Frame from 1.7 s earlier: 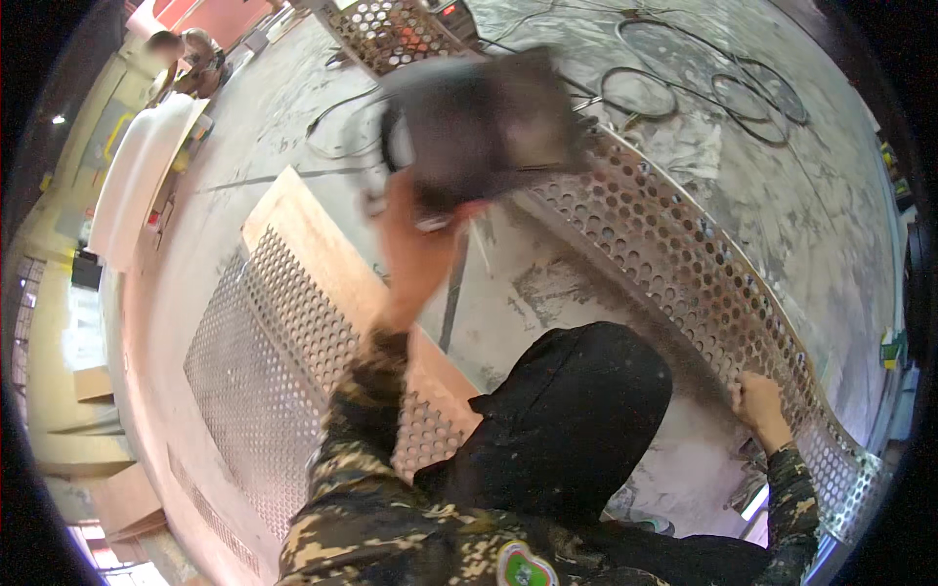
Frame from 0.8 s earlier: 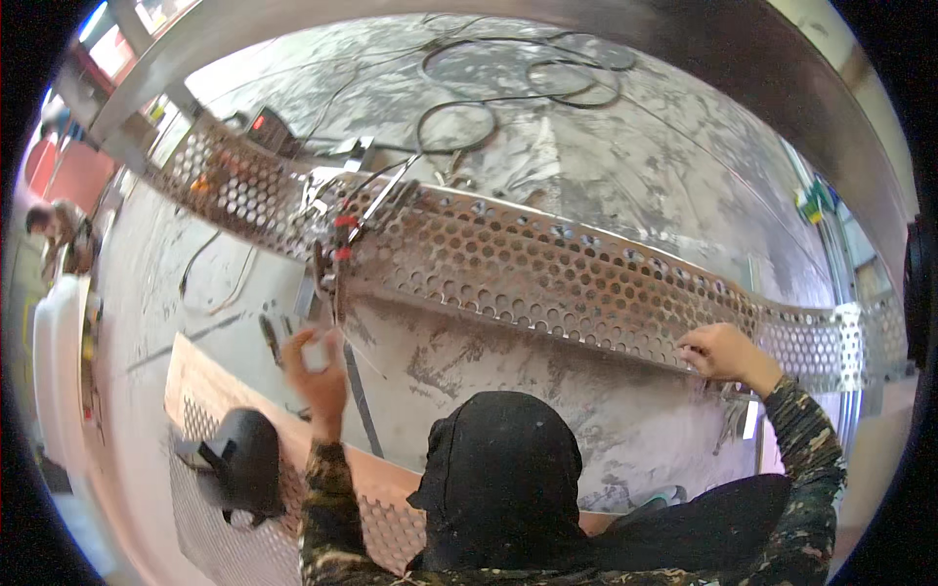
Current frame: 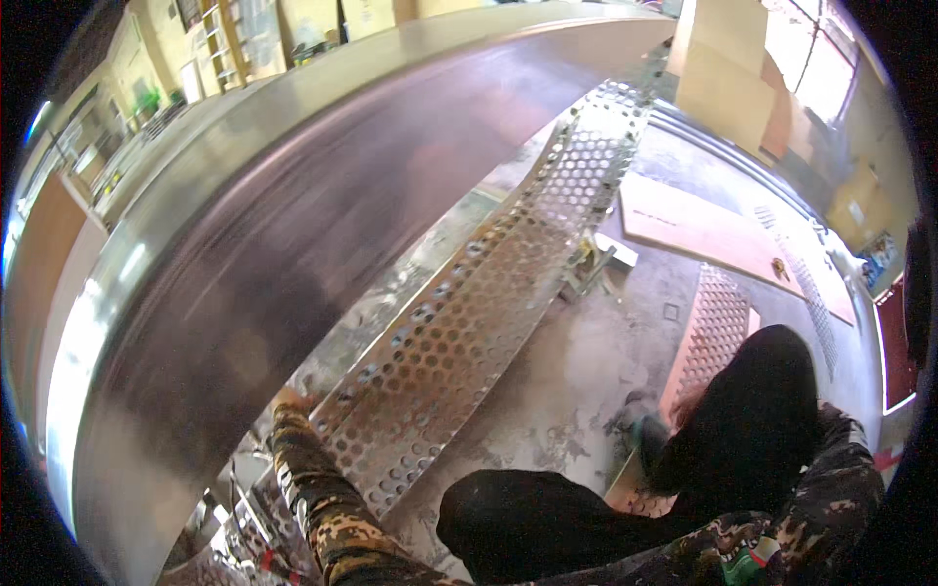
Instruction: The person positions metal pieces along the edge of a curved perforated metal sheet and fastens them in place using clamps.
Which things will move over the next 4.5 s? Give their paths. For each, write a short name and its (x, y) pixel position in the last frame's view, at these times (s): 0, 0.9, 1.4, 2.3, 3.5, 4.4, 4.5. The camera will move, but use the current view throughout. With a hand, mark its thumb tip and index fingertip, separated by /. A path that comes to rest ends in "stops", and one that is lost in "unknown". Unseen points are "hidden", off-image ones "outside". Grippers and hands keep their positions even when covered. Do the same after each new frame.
silver locking C-clamp pliers: hidden (282, 378) (506, 306) (557, 364) (535, 353) stops
left hand: (300, 391)/(288, 395) (276, 369)/(267, 369) (480, 307)/(470, 318) (530, 381)/(536, 391) (523, 348)/(537, 365) stops
right hand: (721, 387)/(713, 396) (647, 431)/(636, 432) (593, 408)/(573, 406) (547, 377)/(547, 388) (541, 382)/(531, 376) stops

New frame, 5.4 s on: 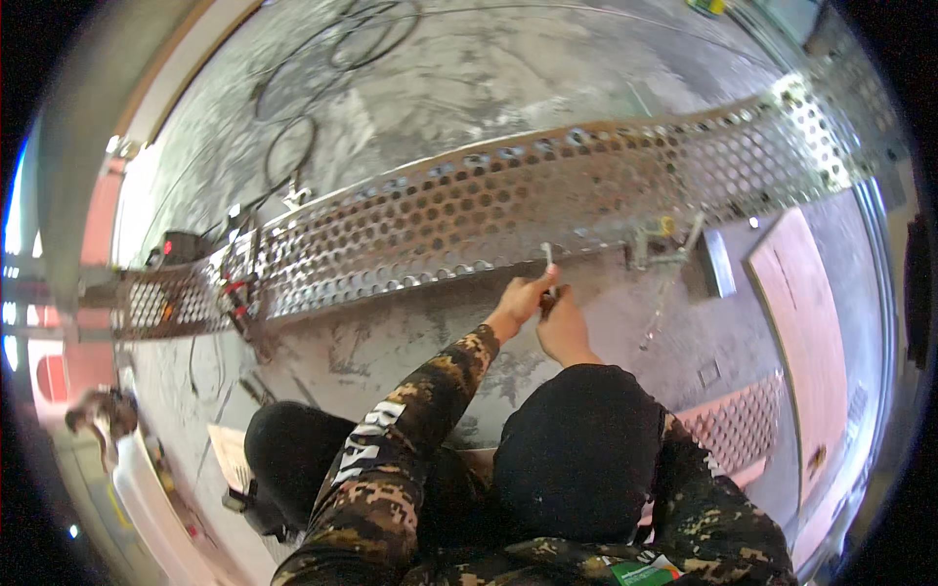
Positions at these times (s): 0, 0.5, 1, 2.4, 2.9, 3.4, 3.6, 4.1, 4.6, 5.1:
silver locking C-clamp pliers: (550, 283) (579, 278) (529, 298) (489, 308) stops
silver locking C-clamp pliers: hidden hidden hidden (336, 151) (463, 336) (493, 320) (506, 296) (514, 287) (521, 275) (523, 285)
left hand: (552, 267)/(549, 296) (588, 252)/(581, 287) (382, 205)/(357, 213) (319, 134)/(318, 126) (439, 334)/(429, 332) (480, 306)/(474, 317) (480, 293)/(493, 313) (485, 290)/(496, 306) (492, 285)/(501, 292) (497, 281)/(505, 296)
right hand: (544, 307)/(554, 298) (563, 295)/(569, 288) (573, 308)/(583, 291) (469, 436)/(486, 426) (422, 373)/(427, 349) (477, 339)/(470, 344) (480, 325)/(474, 326) (483, 318)/(489, 328) (487, 317)/(501, 318) (487, 316)/(494, 312)

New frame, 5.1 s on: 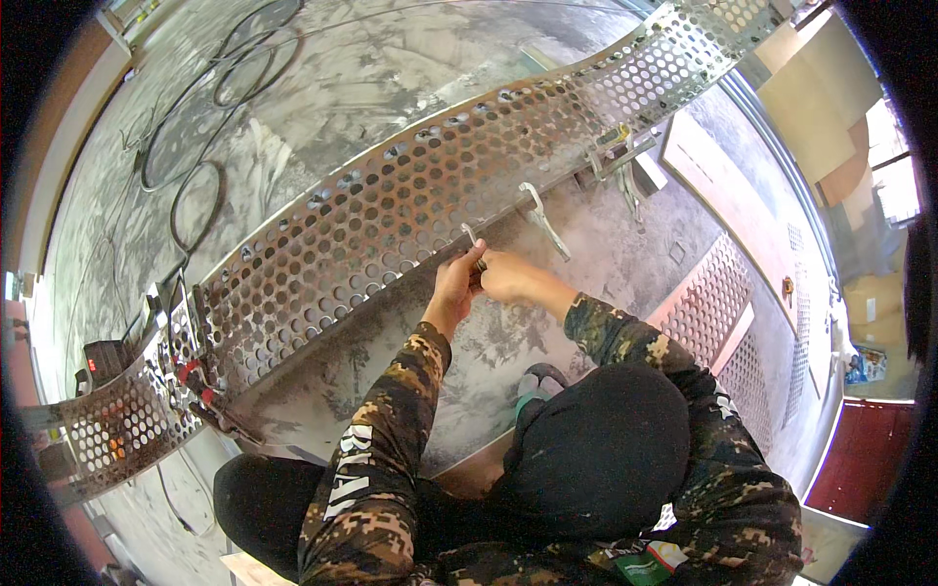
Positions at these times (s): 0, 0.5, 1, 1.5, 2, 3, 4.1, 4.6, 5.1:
silver locking C-clamp pliers: hidden hidden hidden hidden hidden hidden (143, 245) (410, 249) (420, 261)
left hand: (480, 241)/(488, 255) (474, 243)/(478, 264) (469, 246)/(459, 257) (479, 244)/(463, 255) (491, 244)/(465, 264) (145, 309)/(148, 313) (115, 244)/(106, 237) (373, 240)/(367, 244) (423, 284)/(412, 291)
right hand: (484, 277)/(484, 274) (470, 284)/(468, 288) (470, 279)/(467, 279) (473, 282)/(480, 285) (478, 281)/(485, 264) (575, 365)/(570, 357) (475, 307)/(478, 305) (403, 259)/(363, 274) (414, 262)/(411, 282)

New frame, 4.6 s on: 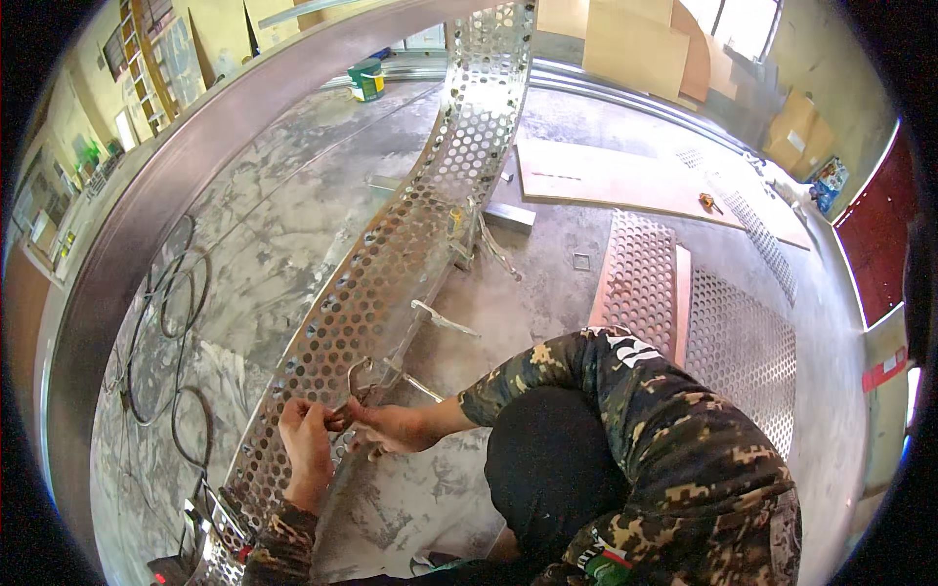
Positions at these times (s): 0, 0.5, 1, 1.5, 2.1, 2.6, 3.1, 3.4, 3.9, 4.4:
silver locking C-clamp pliers: (352, 398) (362, 403) (352, 384) (374, 465) (361, 452) stops
left hand: (321, 405)/(319, 409) (370, 419)/(368, 427) (359, 424)/(381, 434) (393, 439)/(410, 458) (376, 420)/(401, 439) stops
right hand: (349, 408)/(334, 430) (362, 406)/(368, 421) (388, 374)/(387, 379) (396, 460)/(404, 474) (387, 441)/(391, 457) (384, 446)/(390, 459) (400, 450)/(401, 457) (399, 450)/(403, 459) (394, 449)/(406, 459) (399, 458)/(413, 456)

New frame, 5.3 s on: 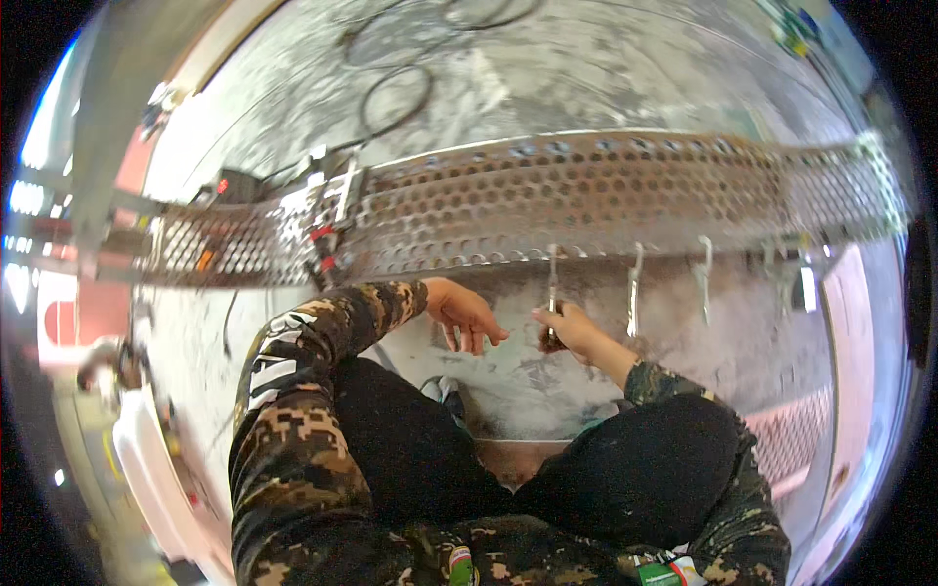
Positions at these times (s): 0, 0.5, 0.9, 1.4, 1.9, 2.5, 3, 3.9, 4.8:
F-clamp with wooden handle: hidden (306, 369) (306, 369) (335, 367) (273, 358) (340, 318) (366, 325) (355, 270) (388, 274)
left hand: (505, 334)/(493, 345) (379, 366)/(379, 363) (353, 396)/(348, 395) (331, 356)/(333, 369) (274, 354)/(268, 344) (405, 295)/(413, 280) (455, 360)/(423, 298) (393, 291)/(389, 303) (419, 286)/(415, 287)
right hand: (535, 312)/(539, 318) (542, 308)/(543, 321) (565, 303)/(557, 315) (609, 356)/(613, 363) (473, 288)/(485, 276) (362, 287)/(389, 277) (385, 316)/(392, 296) (350, 253)/(363, 239) (412, 256)/(412, 243)

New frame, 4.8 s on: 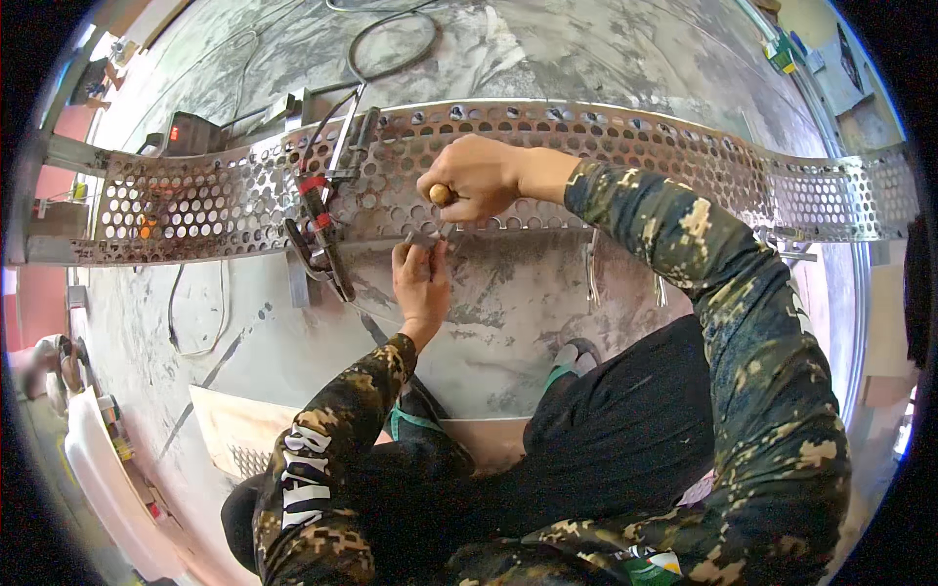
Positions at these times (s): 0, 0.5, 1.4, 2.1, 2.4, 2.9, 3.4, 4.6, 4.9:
F-clamp with wooden handle: (434, 229) (458, 221) (473, 218) (476, 217) (475, 224) (476, 229) (483, 235) (480, 246) (473, 245)
left hand: (444, 247)/(436, 248) (446, 249)/(454, 254) (469, 226)/(475, 234) (474, 228)/(474, 233) (477, 228)/(472, 231) (479, 230)/(474, 232) (483, 231)/(466, 228) (485, 233)/(492, 235) (477, 234)/(485, 238)
right hand: (454, 210)/(454, 194) (466, 203)/(467, 191) (475, 204)/(469, 195) (479, 201)/(476, 191) (480, 212)/(479, 200) (489, 213)/(486, 193) (469, 226)/(494, 196) (439, 242)/(467, 246) (421, 189)/(430, 202)

